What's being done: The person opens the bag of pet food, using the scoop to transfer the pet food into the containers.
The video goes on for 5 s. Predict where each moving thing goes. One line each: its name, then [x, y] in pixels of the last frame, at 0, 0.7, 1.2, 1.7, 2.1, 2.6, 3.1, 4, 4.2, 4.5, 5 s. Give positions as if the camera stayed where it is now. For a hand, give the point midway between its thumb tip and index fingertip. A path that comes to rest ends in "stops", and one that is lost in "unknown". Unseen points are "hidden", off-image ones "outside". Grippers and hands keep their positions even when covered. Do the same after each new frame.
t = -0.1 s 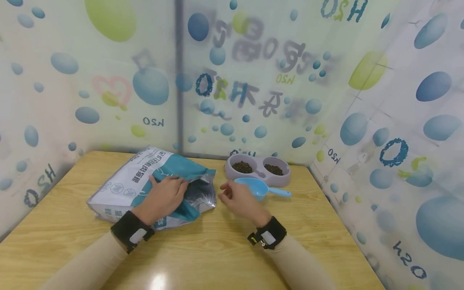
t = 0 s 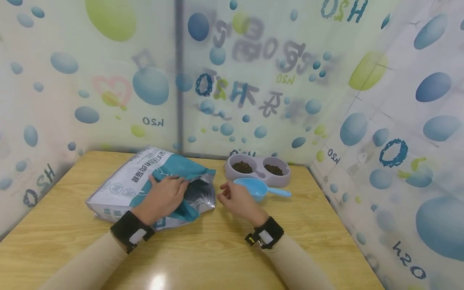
teal and white pet food bag: [152, 188] [154, 187] [158, 186] [166, 189] [175, 188] [180, 184] [179, 179] [189, 179] [190, 180] [191, 182] [194, 182]
left hand: [184, 180] [185, 179] [191, 173] [205, 180] [217, 202] [207, 190] [197, 179] [177, 159] [175, 159] [169, 153] [159, 140]
right hand: [215, 193] [206, 206] [206, 201] [207, 191] [216, 179] [222, 177] [224, 171] [236, 146] [236, 140] [233, 149] [241, 151]

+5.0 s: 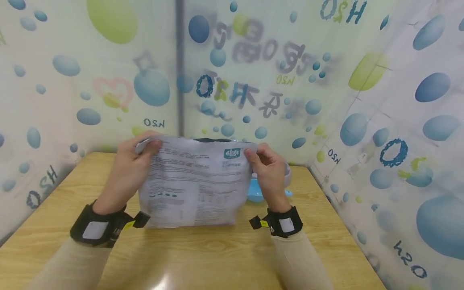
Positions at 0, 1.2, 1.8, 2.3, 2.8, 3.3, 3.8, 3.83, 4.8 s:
teal and white pet food bag: [196, 183] [208, 185] [208, 185] [207, 187] stops
left hand: [161, 141] [163, 140] [165, 139] [171, 144] [170, 143] [176, 142] [177, 148] [177, 147] [190, 150]
right hand: [242, 151] [251, 153] [250, 154] [251, 155] [251, 154] [245, 156] [245, 154] [245, 153] [237, 155]

